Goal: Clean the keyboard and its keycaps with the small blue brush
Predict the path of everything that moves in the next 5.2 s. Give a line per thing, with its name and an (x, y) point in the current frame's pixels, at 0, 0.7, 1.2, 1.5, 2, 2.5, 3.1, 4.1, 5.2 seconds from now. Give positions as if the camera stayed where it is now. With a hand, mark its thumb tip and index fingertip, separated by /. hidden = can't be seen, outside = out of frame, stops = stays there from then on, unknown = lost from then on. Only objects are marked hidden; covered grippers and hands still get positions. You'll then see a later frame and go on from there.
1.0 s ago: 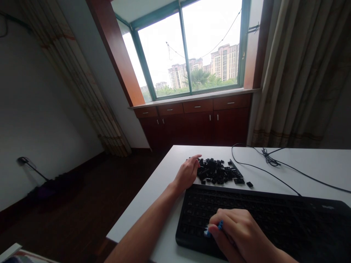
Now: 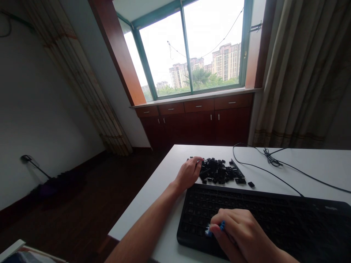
small blue brush: (219, 228) (218, 231) (212, 231) (212, 232) (212, 232) (212, 232) (217, 229) (225, 232) (217, 233)
right hand: (216, 228)/(215, 235) (216, 233)/(213, 236) (213, 235)/(206, 234) (211, 237)/(206, 238) (211, 238)/(207, 238) (211, 236)/(208, 237) (216, 230)/(213, 235) (220, 229)/(218, 239) (214, 234)/(211, 237)

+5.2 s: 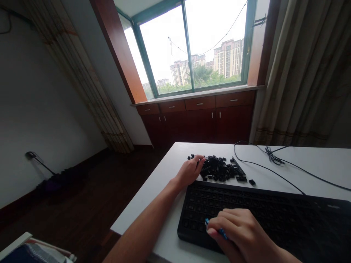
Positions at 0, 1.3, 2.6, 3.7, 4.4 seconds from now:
small blue brush: (218, 229) (215, 210) (217, 222) (216, 224) (216, 221)
right hand: (215, 230)/(211, 233) (218, 216)/(208, 215) (216, 224)/(210, 227) (216, 228)/(208, 229) (217, 226)/(209, 222)

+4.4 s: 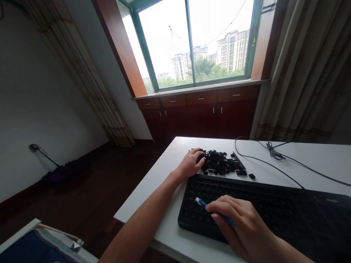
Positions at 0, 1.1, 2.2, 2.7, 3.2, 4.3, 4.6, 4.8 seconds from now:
small blue brush: (216, 212) (211, 209) (211, 213) (210, 218) (206, 220) (205, 219) (206, 215) (205, 215)
right hand: (216, 216)/(209, 213) (218, 215)/(210, 211) (214, 217)/(205, 207) (215, 222)/(215, 215) (216, 226)/(209, 218) (216, 222)/(206, 214) (220, 221)/(209, 217) (220, 221)/(208, 216)

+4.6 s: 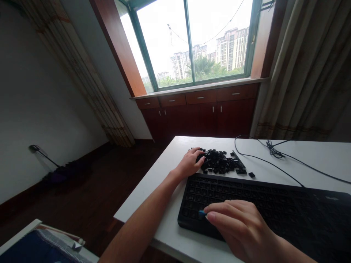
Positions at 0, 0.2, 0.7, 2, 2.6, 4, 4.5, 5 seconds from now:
small blue brush: (204, 214) (203, 215) (204, 210) (203, 210) hidden (198, 187) (200, 187) (201, 186)
left hand: (205, 158)/(205, 153) (205, 158)/(205, 153) (205, 158)/(205, 153) (205, 158)/(205, 153) (205, 158)/(205, 153) (203, 152)/(205, 148) stops
right hand: (219, 220)/(208, 217) (218, 220)/(207, 216) (219, 219)/(209, 217) (218, 218)/(205, 212) (221, 218)/(204, 213) (206, 197)/(201, 195) unknown

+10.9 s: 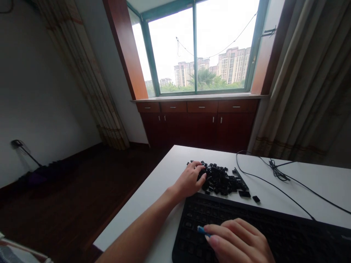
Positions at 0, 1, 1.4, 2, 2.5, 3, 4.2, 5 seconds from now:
small blue brush: (205, 232) (200, 242) (205, 240) (204, 246) (205, 249) (204, 241) (205, 245) (209, 239)
right hand: (215, 240)/(211, 247) (214, 243)/(206, 242) (211, 239)/(205, 223) (209, 247)/(201, 246) (210, 250)/(202, 253) (212, 249)/(198, 243) (205, 259)/(197, 249) (205, 262)/(194, 246)

